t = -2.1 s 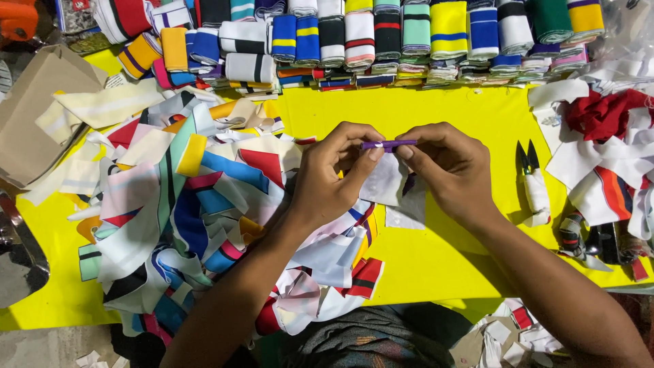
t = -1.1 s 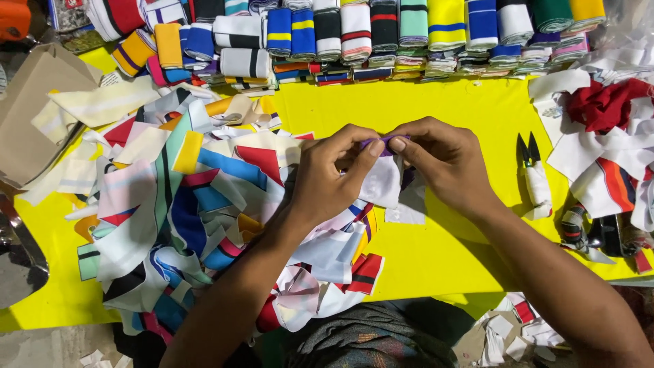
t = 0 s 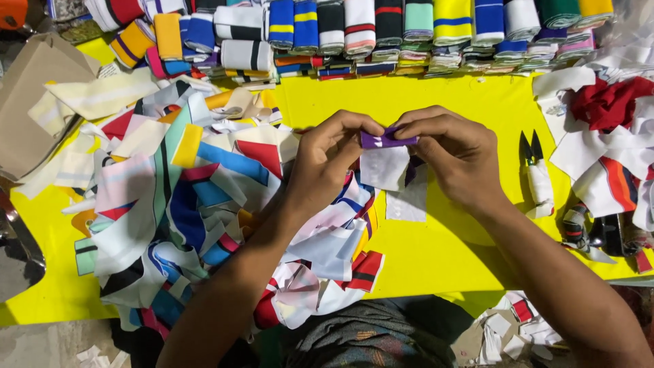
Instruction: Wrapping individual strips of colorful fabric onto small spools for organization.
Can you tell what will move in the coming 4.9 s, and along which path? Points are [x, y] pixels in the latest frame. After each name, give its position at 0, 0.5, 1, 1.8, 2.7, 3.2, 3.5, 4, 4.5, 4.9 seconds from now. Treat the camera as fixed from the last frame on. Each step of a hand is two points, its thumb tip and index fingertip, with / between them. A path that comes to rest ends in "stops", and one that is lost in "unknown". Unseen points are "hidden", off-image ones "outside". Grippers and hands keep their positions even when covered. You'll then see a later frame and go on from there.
left hand: [364, 138]/[377, 129] [372, 142]/[374, 123] [374, 139]/[375, 115] [380, 148]/[382, 129] [376, 147]/[378, 134] [376, 145]/[378, 132] [372, 141]/[378, 130] [375, 145]/[380, 132] [374, 141]/[384, 128] [368, 153]/[384, 140]
right hand: [410, 135]/[398, 132] [417, 131]/[399, 131] [400, 136]/[395, 128] [398, 143]/[393, 129] [406, 141]/[395, 106] [395, 146]/[392, 135] [396, 144]/[393, 134] [401, 145]/[397, 131] [404, 144]/[400, 130] [417, 143]/[409, 131]

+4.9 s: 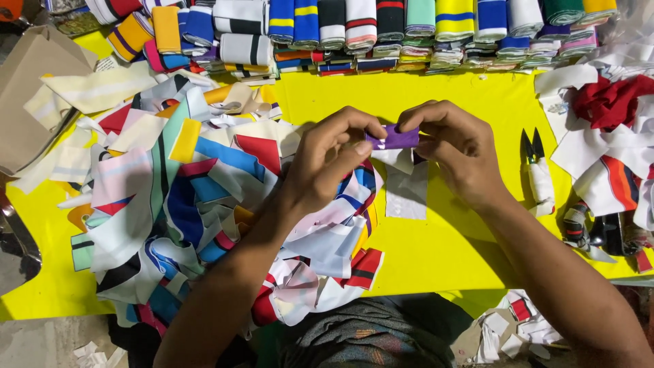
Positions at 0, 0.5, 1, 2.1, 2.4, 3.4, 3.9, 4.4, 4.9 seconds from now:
purple fabric strip with white underside: [392, 139] [390, 131] [390, 126] [391, 127] [398, 126] [380, 133] [389, 127] [385, 131] [386, 132]
left hand: [367, 145]/[383, 133] [385, 148]/[388, 120] [383, 141]/[383, 127] [377, 137]/[380, 122] [394, 159]/[383, 108] [388, 144]/[377, 82] [377, 133]/[376, 119] [372, 134]/[373, 128] [374, 132]/[375, 128]
right hand: [416, 137]/[409, 124] [399, 138]/[391, 122] [396, 135]/[391, 124] [406, 136]/[394, 105] [406, 132]/[405, 121] [395, 140]/[383, 125] [397, 134]/[387, 118] [394, 134]/[386, 122] [395, 137]/[388, 125]

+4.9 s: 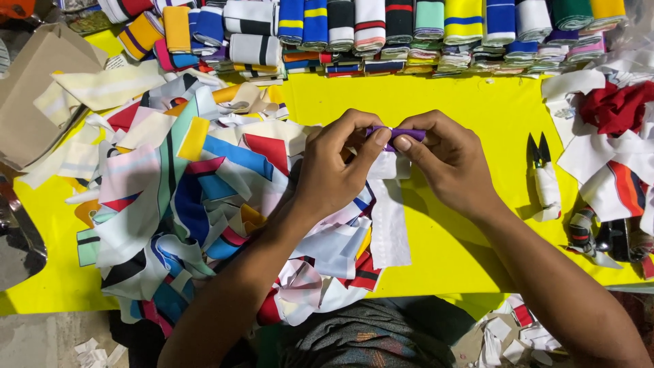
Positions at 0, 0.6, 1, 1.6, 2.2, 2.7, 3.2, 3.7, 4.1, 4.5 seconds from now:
left hand: [383, 136]/[384, 132] [384, 135]/[381, 129] [389, 140]/[387, 130] [392, 144]/[386, 124] [385, 134]/[388, 146] [387, 139]/[382, 152] [383, 145]/[386, 141] [383, 149]/[393, 138] [375, 148]/[384, 134] [383, 152]/[383, 138]
right hand: [403, 141]/[397, 130] [406, 140]/[399, 126] [410, 139]/[401, 121] [408, 141]/[397, 122] [404, 150]/[397, 125] [400, 159]/[391, 133] [404, 152]/[399, 137] [407, 148]/[404, 132] [412, 143]/[405, 130] [427, 143]/[403, 128]

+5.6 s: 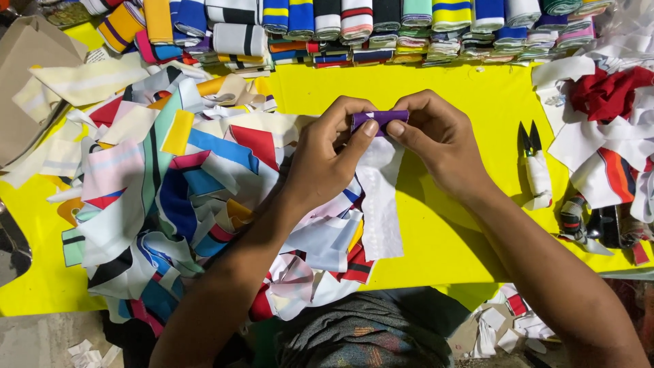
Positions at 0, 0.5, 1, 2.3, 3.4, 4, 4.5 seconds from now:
left hand: [372, 124]/[377, 115] [370, 125]/[363, 116] [366, 124]/[366, 113] [344, 118]/[365, 111] [372, 127]/[363, 97] [373, 128]/[371, 114] [347, 133]/[366, 130]
right hand: [393, 127]/[390, 116] [391, 130]/[389, 117] [389, 131]/[386, 117] [403, 125]/[393, 112] [391, 127]/[385, 116] [393, 127]/[386, 108] [402, 144]/[393, 118]

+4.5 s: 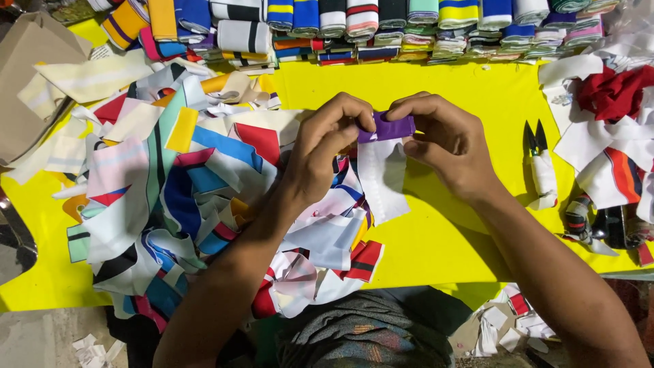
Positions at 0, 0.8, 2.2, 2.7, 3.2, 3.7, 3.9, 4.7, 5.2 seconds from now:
left hand: [352, 130]/[370, 127] [383, 132]/[379, 110] [369, 131]/[381, 115] [377, 130]/[378, 97] [386, 130]/[385, 112] [378, 126]/[378, 111] [378, 127]/[378, 109] [383, 138]/[380, 113] [380, 131]/[379, 109]
right hand: [406, 142]/[397, 115] [400, 123]/[396, 111] [406, 127]/[403, 114] [395, 129]/[388, 111] [399, 125]/[402, 112] [399, 123]/[394, 108] [398, 123]/[394, 108] [402, 130]/[398, 109] [396, 126]/[394, 113]

